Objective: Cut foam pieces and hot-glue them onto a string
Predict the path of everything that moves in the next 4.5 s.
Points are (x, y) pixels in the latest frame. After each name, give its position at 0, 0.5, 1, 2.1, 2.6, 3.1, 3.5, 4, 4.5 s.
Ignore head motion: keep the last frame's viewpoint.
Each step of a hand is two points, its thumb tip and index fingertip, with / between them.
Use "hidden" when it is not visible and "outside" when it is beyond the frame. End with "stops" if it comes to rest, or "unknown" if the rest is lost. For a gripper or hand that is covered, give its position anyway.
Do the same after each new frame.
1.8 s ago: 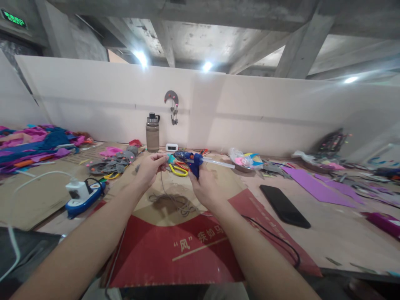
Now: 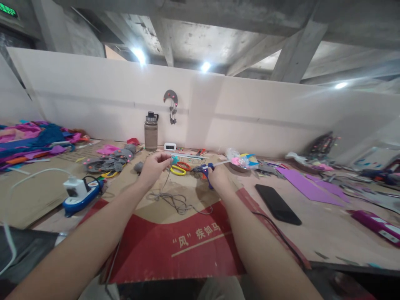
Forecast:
blue hot glue gun: (206, 170) (214, 176) stops
small teal foam piece: (175, 160) (174, 163) (177, 167) (182, 167) (183, 168) (183, 168) (183, 170) (184, 170) (186, 167)
left hand: (173, 159)/(172, 158) (174, 161)/(173, 161) (177, 164)/(179, 162) (184, 163)/(183, 166) (183, 164)/(182, 168) (183, 165)/(182, 169) (182, 166)/(181, 170) (180, 166)/(182, 168) (186, 167)/(185, 167)
right hand: (210, 168)/(211, 171) (199, 165)/(200, 165) (179, 169)/(185, 167) (187, 167)/(186, 172) (186, 168)/(187, 173) (186, 168)/(189, 172) (185, 168)/(185, 172) (185, 168)/(186, 172) (187, 166)/(188, 170)

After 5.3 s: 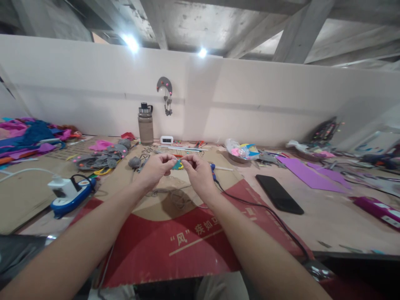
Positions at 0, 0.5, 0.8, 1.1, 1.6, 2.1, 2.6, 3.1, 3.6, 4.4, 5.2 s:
small teal foam piece: (178, 164) (179, 166) (179, 167) (178, 168) (178, 168) (178, 169) (178, 171) (178, 172) (178, 173) (179, 171) (164, 158)
left hand: (179, 162)/(177, 164) (179, 164)/(177, 166) (178, 164)/(177, 167) (178, 165)/(177, 168) (176, 168)/(176, 170) (176, 167)/(176, 169) (178, 168)/(177, 171) (180, 164)/(177, 168) (179, 170)/(179, 171) (180, 169)/(179, 170) (165, 154)/(162, 156)
right hand: (184, 160)/(182, 162) (184, 161)/(182, 163) (183, 161)/(183, 166) (183, 163)/(183, 168) (182, 166)/(182, 168) (182, 164)/(182, 169) (180, 167)/(181, 170) (183, 169)/(183, 171) (181, 166)/(182, 171) (181, 165)/(182, 170) (176, 172)/(176, 171)

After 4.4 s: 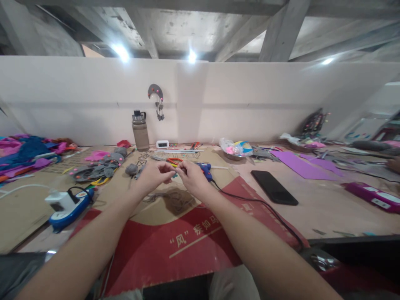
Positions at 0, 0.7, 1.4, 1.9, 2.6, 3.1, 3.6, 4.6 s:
blue hot glue gun: (206, 170) (206, 170) (195, 166) (201, 160) (183, 151) (180, 154) stops
small teal foam piece: (175, 175) (159, 163) (151, 154) (158, 156) stops
left hand: (175, 173)/(175, 173) (160, 159)/(158, 161) (149, 151)/(146, 152) (155, 153)/(156, 155) stops
right hand: (177, 168)/(178, 173) (172, 175)/(172, 175) (199, 161)/(203, 161) (200, 167)/(199, 166) (182, 165)/(182, 152) stops

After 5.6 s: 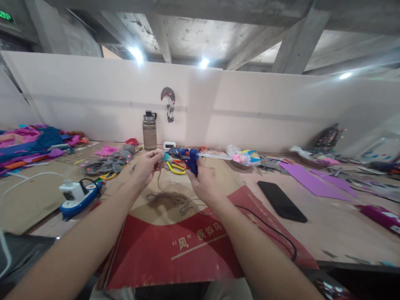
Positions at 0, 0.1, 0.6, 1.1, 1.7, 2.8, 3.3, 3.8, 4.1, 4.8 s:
blue hot glue gun: (189, 157) (189, 157) (189, 157) (201, 165) (213, 175) stops
small teal foam piece: (166, 157) (166, 157) (165, 157) (167, 156) (175, 166) (180, 166) stops
left hand: (166, 154)/(163, 156) (166, 153)/(163, 156) (164, 153)/(162, 155) (166, 155)/(164, 155) (173, 164)/(176, 163) (180, 167)/(180, 164) stops

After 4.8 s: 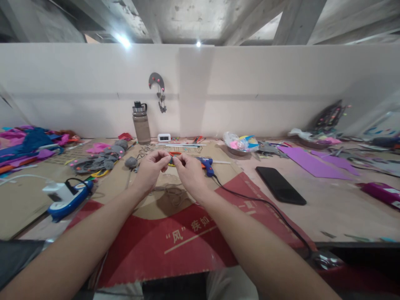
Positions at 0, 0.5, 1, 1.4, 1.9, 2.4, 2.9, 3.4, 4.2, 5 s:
small teal foam piece: (172, 160) (172, 161) (171, 161) (172, 161) (173, 161) (176, 163) (176, 161) (171, 161) (158, 157) (156, 152)
left hand: (170, 157)/(169, 159) (171, 157)/(171, 156) (170, 157)/(170, 160) (172, 158)/(172, 159) (172, 157)/(172, 160) (173, 159)/(175, 160) (175, 159)/(175, 159) (171, 158)/(171, 159) (157, 153)/(156, 155) (155, 149)/(155, 150)
right hand: (175, 158)/(175, 166) (175, 158)/(175, 166) (174, 159)/(173, 168) (175, 159)/(175, 167) (175, 158)/(178, 157) (177, 158)/(179, 161) (177, 157)/(179, 160) (175, 159)/(177, 158) (169, 172)/(166, 176) (203, 169)/(204, 167)

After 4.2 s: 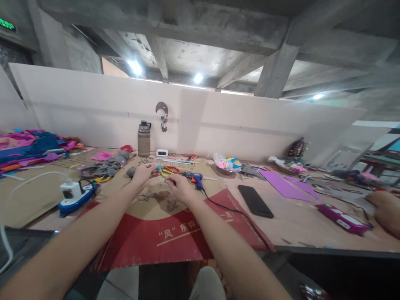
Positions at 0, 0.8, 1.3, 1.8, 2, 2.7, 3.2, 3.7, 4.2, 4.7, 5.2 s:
blue hot glue gun: (196, 178) (194, 178) (196, 159) (180, 161) (178, 162) stops
small teal foam piece: (159, 168) (158, 164) stops
left hand: (159, 165)/(158, 166) (158, 161)/(158, 162) stops
right hand: (167, 181)/(165, 184) (195, 183)/(196, 182) (193, 171)/(195, 164) (177, 171)/(178, 163) (175, 172)/(176, 164) stops

